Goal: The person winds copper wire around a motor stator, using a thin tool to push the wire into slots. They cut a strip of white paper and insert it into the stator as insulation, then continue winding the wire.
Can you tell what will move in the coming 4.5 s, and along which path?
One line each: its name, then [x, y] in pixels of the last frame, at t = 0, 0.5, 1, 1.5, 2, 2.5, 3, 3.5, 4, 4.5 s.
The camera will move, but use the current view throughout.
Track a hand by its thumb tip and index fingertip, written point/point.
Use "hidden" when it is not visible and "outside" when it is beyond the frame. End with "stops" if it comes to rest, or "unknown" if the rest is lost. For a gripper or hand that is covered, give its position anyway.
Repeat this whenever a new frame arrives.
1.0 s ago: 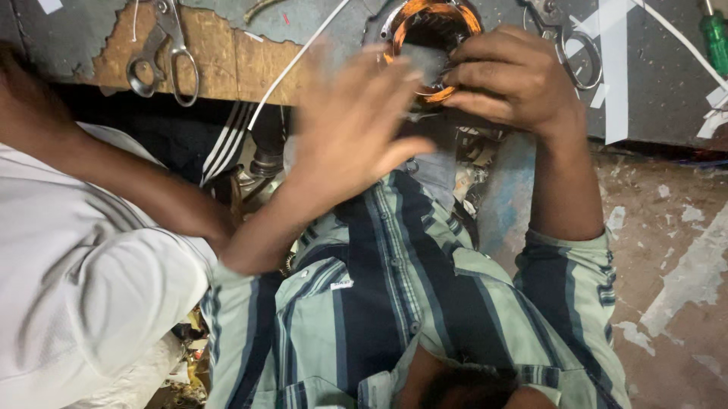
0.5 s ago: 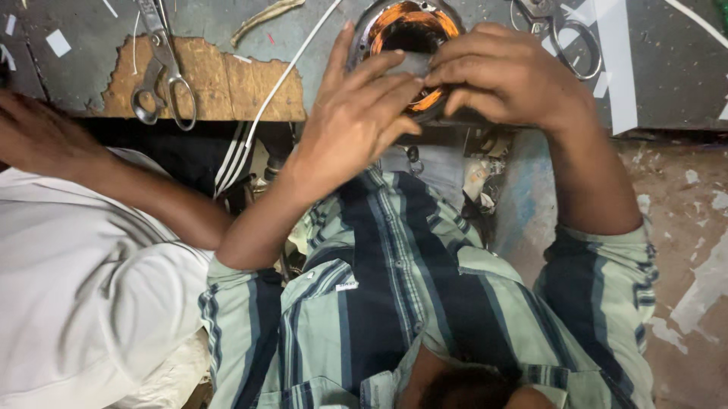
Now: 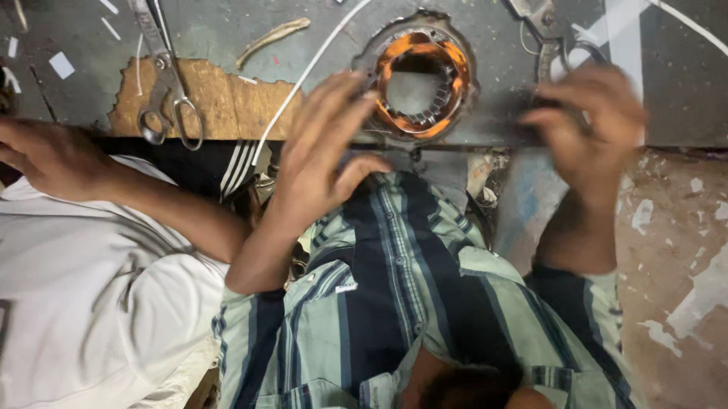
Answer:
large steel tailor's scissors: [551, 40] [551, 40] [544, 64] [372, 178] [528, 63] [528, 63] [528, 63] [528, 63] [539, 70] [428, 209]
left hand: [392, 162]/[383, 101] [308, 164]/[308, 157] [265, 156]/[272, 145] [244, 146]/[233, 138] [375, 147]/[373, 132] [388, 150]/[387, 136] [389, 136]/[387, 124] [403, 144]/[409, 124] [380, 145]/[375, 127] [334, 203]/[328, 180]
right hand: [504, 118]/[520, 96] [575, 79]/[605, 57] [567, 91]/[580, 75] [416, 210]/[421, 194] [476, 136]/[476, 125] [411, 145]/[416, 125] [415, 141]/[410, 131] [407, 148]/[412, 139] [540, 139]/[551, 122] [469, 239]/[464, 225]

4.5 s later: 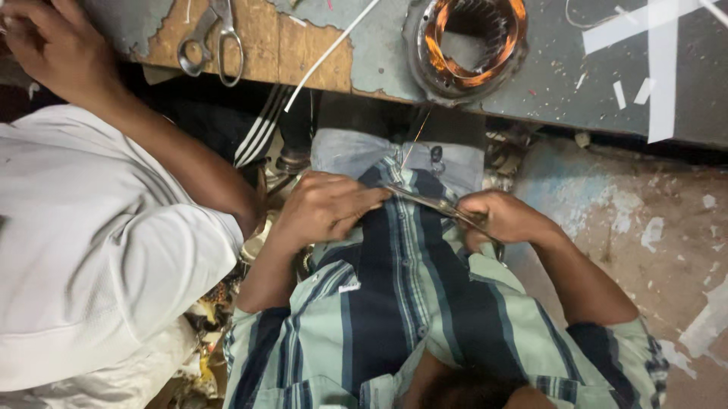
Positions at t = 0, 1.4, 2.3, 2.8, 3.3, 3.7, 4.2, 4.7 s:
large steel tailor's scissors: [444, 207] [581, 47] [581, 47] [581, 47] [581, 47] [581, 47] [580, 93] [511, 159]
left hand: [358, 182]/[355, 158] [425, 133]/[425, 121] [417, 140]/[423, 122] [418, 136]/[407, 97] [444, 135]/[456, 118] [432, 76]/[471, 56] [434, 98]/[443, 66] [398, 107]/[399, 57]
right hand: [479, 245]/[475, 229] [429, 145]/[432, 127] [427, 144]/[430, 130] [454, 120]/[490, 84] [448, 113]/[463, 87] [558, 127]/[560, 106] [546, 157]/[564, 142] [484, 205]/[480, 199]

